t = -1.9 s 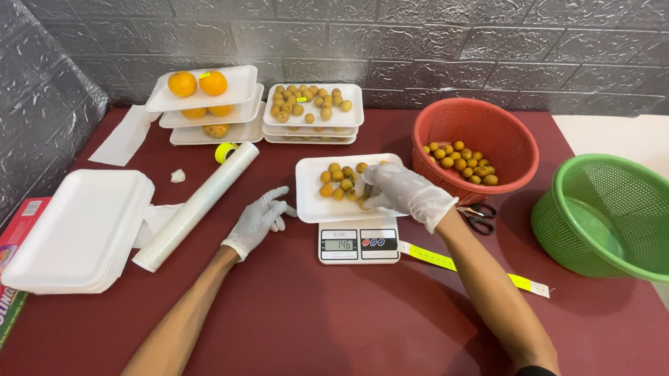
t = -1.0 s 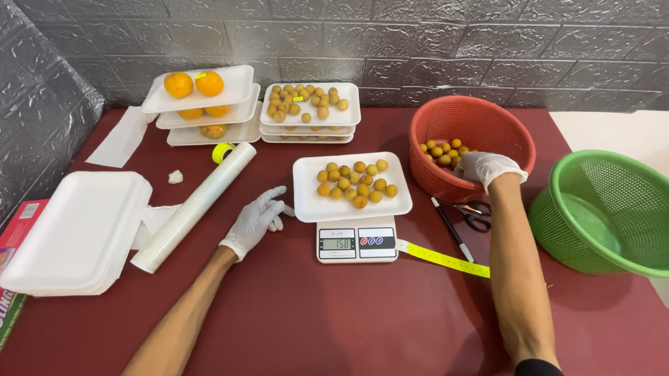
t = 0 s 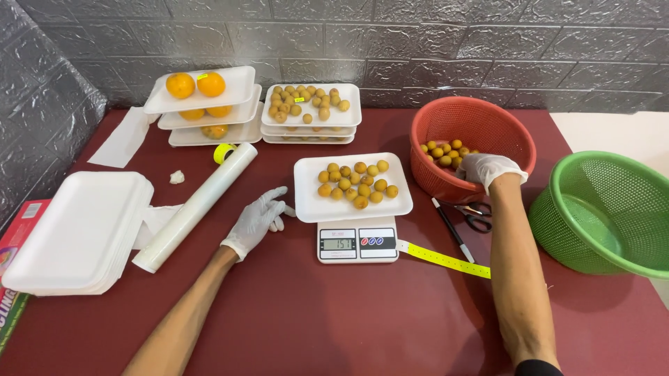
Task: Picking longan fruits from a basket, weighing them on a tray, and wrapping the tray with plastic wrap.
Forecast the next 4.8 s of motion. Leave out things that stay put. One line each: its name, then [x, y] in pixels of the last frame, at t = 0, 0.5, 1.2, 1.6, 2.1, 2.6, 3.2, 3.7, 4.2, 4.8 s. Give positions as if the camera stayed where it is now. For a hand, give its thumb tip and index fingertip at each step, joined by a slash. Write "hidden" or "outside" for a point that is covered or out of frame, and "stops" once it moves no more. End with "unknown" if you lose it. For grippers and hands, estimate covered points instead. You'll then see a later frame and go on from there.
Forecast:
small round yellow-brown longan: hidden hidden [350, 175] [342, 200] stops
right hand: [476, 186]/[470, 180] [467, 187]/[468, 184] [351, 194]/[352, 179] [343, 217]/[341, 187] [368, 164]/[373, 156] [436, 159]/[442, 153] [437, 174]/[434, 163] [436, 174]/[437, 162] [336, 206]/[336, 189] [424, 128]/[425, 118]

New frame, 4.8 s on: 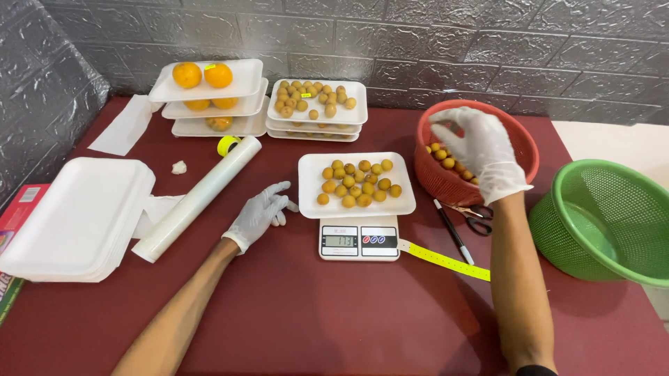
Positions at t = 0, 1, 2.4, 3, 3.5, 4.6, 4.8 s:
small round yellow-brown longan: hidden hidden [449, 156] [399, 163] [398, 173] stops
small round yellow-brown longan: hidden hidden hidden hidden hidden [463, 137] [404, 146]
right hand: [432, 130]/[432, 120] [422, 156]/[431, 152] [434, 167]/[432, 157] [400, 174]/[394, 158] [417, 149]/[412, 137] [454, 143]/[454, 132] [402, 154]/[398, 139]

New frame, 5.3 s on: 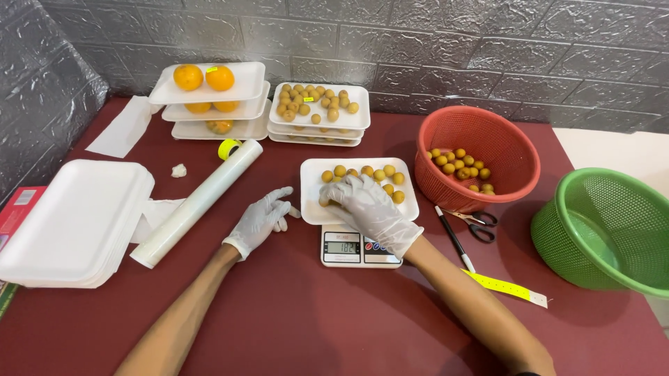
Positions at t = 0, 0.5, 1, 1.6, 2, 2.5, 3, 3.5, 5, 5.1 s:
small round yellow-brown longan: hidden hidden hidden hidden hidden hidden [458, 135] [330, 181] [313, 187] [313, 187]
right hand: [329, 208]/[331, 203] [398, 146]/[393, 137] [446, 195]/[453, 185] [461, 195]/[460, 192] [460, 200]/[460, 195] [465, 197]/[465, 190] [452, 142]/[448, 132] [333, 186]/[331, 183] [459, 200]/[458, 186] [464, 191]/[465, 176]

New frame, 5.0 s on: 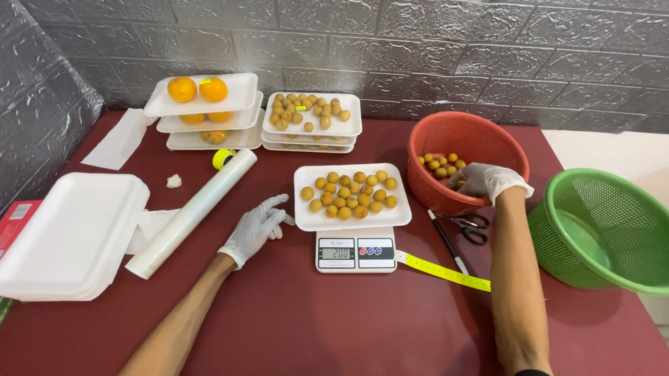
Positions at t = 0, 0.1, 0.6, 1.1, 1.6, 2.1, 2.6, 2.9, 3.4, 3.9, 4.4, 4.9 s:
large round yellow-brown longan: hidden hidden hidden hidden [452, 152] [394, 202] [387, 209] stops
right hand: [450, 203]/[449, 188] [456, 194]/[457, 179] [453, 191]/[459, 183] [453, 192]/[461, 187] [440, 162]/[446, 145] [398, 215]/[391, 187] [394, 220]/[384, 194] [391, 221]/[385, 195] [392, 213]/[395, 195] [451, 177]/[456, 169] [447, 174]/[447, 167] [383, 225]/[388, 208]

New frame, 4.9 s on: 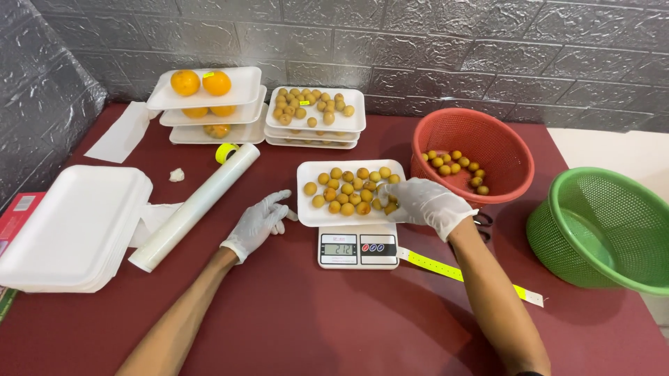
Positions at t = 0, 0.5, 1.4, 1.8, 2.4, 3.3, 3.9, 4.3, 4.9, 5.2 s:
large round yellow-brown longan: [390, 208] [439, 158] hidden hidden hidden hidden hidden hidden hidden hidden
small round yellow-brown longan: [394, 197] [394, 197] [393, 193] [464, 154] hidden hidden hidden hidden hidden hidden
large round yellow-brown longan: hidden hidden hidden hidden hidden hidden [411, 184] [391, 199] stops
right hand: [386, 220]/[391, 204] [434, 166]/[440, 152] [394, 201]/[394, 179] [460, 166]/[463, 155] [446, 168]/[450, 162] [458, 197]/[456, 191] [405, 197]/[402, 182] [396, 198]/[394, 185] [404, 190]/[403, 162] [397, 167]/[409, 174]

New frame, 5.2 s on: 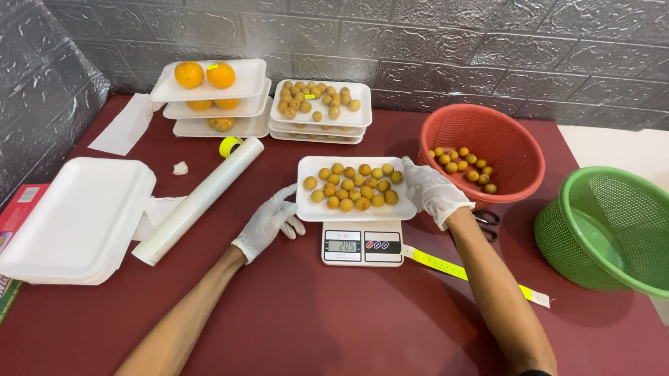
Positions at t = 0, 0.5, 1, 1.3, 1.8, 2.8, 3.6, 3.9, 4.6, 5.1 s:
white foam tray of longans: [355, 189] [325, 195] [313, 194] [300, 186] [298, 182] [316, 195] [337, 221] stops
white digital kitchen scale: [362, 229] [362, 229] [362, 229] [363, 217] [383, 196] [403, 136] stops
red plastic basket of longans: [482, 156] [482, 156] [482, 156] [482, 156] [482, 156] [504, 147] stops
small round yellow-brown longan: [362, 204] [336, 207] [323, 209] [308, 200] [304, 197] [320, 212] [347, 236] stops
small round yellow-brown longan: [346, 205] [317, 210] [303, 212] [289, 204] [287, 201] [303, 215] [328, 239] stops
small round yellow-brown longan: [332, 202] [304, 207] [288, 208] [271, 198] [269, 194] [285, 206] [314, 232] [317, 241] [316, 239] hidden
small round yellow-brown longan: [396, 176] [367, 177] [358, 179] [347, 166] [345, 162] [362, 179] [376, 208] [379, 215] hidden hidden
small round yellow-brown longan: [317, 195] [286, 202] [272, 204] [258, 197] [256, 193] [272, 204] [301, 230] [304, 239] hidden hidden
small round yellow-brown longan: [309, 183] [278, 189] [264, 191] [252, 183] [249, 182] [266, 189] [294, 215] [299, 222] hidden hidden
large round yellow-brown longan: [391, 196] [370, 193] [359, 197] [342, 185] [340, 181] [356, 199] [375, 226] [379, 229] hidden hidden
left hand: [295, 205]/[298, 187] [270, 185]/[278, 188] [272, 188]/[281, 190] [259, 206]/[268, 207] [262, 215]/[272, 214] [283, 191]/[292, 190] [286, 200]/[283, 195] [292, 210]/[279, 194] [323, 252]/[318, 199] [322, 247]/[320, 197]
right hand: [403, 163]/[414, 170] [390, 188]/[376, 163] [396, 197]/[384, 164] [352, 269]/[361, 207] [371, 246]/[361, 205] [396, 175]/[395, 145] [378, 199]/[375, 184] [383, 203]/[384, 198] [372, 240]/[369, 201] [369, 246]/[364, 198]

